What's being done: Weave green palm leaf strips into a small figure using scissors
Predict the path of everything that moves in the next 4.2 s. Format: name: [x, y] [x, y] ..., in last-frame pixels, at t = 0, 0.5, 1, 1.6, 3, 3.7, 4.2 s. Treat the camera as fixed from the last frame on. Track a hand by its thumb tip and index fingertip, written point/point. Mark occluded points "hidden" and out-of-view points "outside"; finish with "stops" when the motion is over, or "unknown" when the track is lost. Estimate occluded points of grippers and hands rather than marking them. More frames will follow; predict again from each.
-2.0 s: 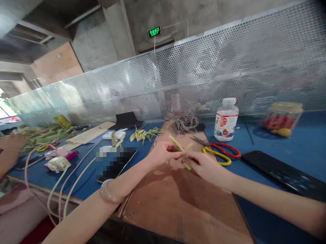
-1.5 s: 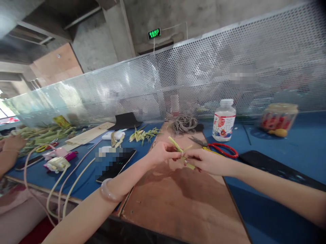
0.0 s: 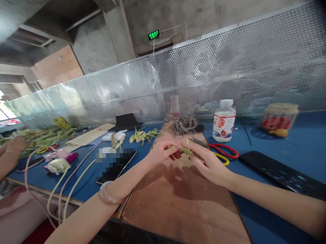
left hand: [181, 147]/[182, 153] [183, 152]/[182, 160] [180, 146]/[181, 157] [178, 142]/[182, 149] [189, 163]/[187, 165] [185, 152]/[181, 149] [186, 155]/[185, 150]
right hand: [191, 157]/[181, 145] [186, 159]/[180, 155] [187, 155]/[179, 151] [192, 154]/[184, 141] [188, 155]/[183, 151] [191, 154]/[182, 145] [191, 153]/[184, 150]

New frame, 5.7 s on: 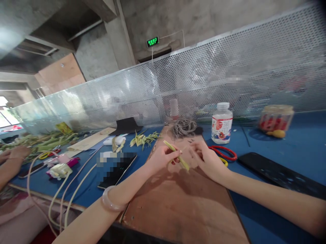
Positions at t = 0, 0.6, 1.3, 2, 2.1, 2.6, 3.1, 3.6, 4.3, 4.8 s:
green woven palm leaf strips: [179, 155] [181, 153] [182, 151] [181, 150] [181, 150] [180, 148] [180, 148] [180, 149] [181, 152] [181, 154]
left hand: [182, 153]/[180, 155] [183, 155]/[182, 151] [184, 153]/[183, 150] [179, 150]/[183, 152] [177, 147]/[183, 149] [170, 141]/[180, 148] [166, 136]/[183, 146] [167, 136]/[181, 149] [178, 150]/[183, 153] [179, 154]/[183, 155]
right hand: [191, 151]/[190, 149] [186, 162]/[187, 169] [189, 164]/[195, 171] [189, 161]/[197, 168] [189, 162]/[198, 169] [190, 153]/[194, 162] [189, 156]/[195, 166] [189, 156]/[197, 166] [187, 160]/[197, 169] [188, 163]/[197, 171]

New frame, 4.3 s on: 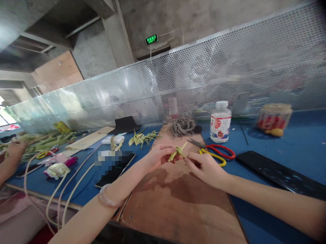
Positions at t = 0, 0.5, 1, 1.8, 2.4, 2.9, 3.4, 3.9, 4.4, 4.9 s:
green woven palm leaf strips: [179, 151] [179, 153] [179, 155] [182, 154] [182, 155] [181, 154] [182, 156] [182, 156] [181, 157] [182, 161]
left hand: [176, 149]/[181, 152] [177, 153]/[181, 154] [180, 154]/[183, 157] [182, 155]/[182, 154] [183, 155]/[183, 155] [183, 154]/[184, 152] [182, 153]/[182, 156] [183, 154]/[183, 154] [180, 152]/[180, 156] [185, 157]/[182, 158]
right hand: [185, 160]/[196, 168] [186, 162]/[195, 170] [185, 165]/[189, 173] [184, 161]/[186, 159] [186, 165]/[184, 159] [181, 167]/[185, 161] [185, 164]/[187, 165] [187, 160]/[186, 164] [184, 164]/[186, 165] [179, 171]/[185, 164]

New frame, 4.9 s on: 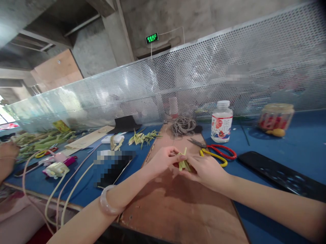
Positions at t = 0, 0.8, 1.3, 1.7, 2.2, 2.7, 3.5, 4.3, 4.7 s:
green woven palm leaf strips: [183, 161] [184, 160] [182, 163] [183, 161] [184, 161] [183, 155] stops
left hand: [186, 157]/[183, 158] [188, 161]/[184, 162] [187, 162]/[183, 161] [187, 161]/[184, 161] [185, 157]/[184, 158] [185, 158]/[184, 155] [185, 163]/[184, 150] [185, 162]/[185, 150] [182, 162]/[186, 150]
right hand: [180, 171]/[186, 164] [184, 166]/[187, 172] [181, 174]/[184, 169] [182, 171]/[185, 169] [187, 163]/[188, 171] [186, 160]/[185, 169] [183, 162]/[193, 166] [186, 160]/[184, 157] [185, 162]/[184, 161]

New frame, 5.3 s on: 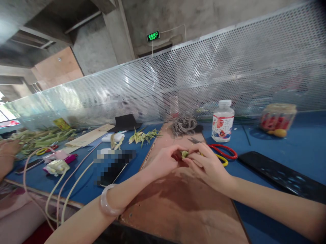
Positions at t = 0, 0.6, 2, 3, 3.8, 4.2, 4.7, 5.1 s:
left hand: [187, 162]/[189, 153] [186, 159]/[184, 148] [179, 151]/[185, 149] [182, 150]/[181, 147] [183, 158]/[184, 154] [186, 159]/[186, 156] [183, 156]/[182, 152] [182, 156]/[183, 153]
right hand: [187, 159]/[185, 162] [187, 154]/[184, 159] [187, 153]/[185, 155] [189, 157]/[185, 148] [183, 156]/[186, 161] [184, 152]/[187, 157] [190, 155]/[179, 149] [184, 158]/[179, 149]

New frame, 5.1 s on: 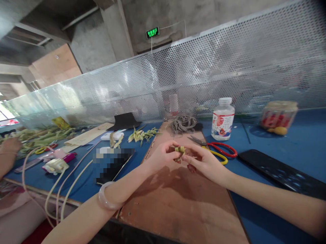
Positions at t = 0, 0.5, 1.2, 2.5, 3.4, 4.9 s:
right hand: [183, 156]/[178, 148] [183, 154]/[180, 146] [181, 155]/[181, 156] [192, 144]/[185, 154] [188, 149]/[186, 159] [184, 152]/[188, 165]

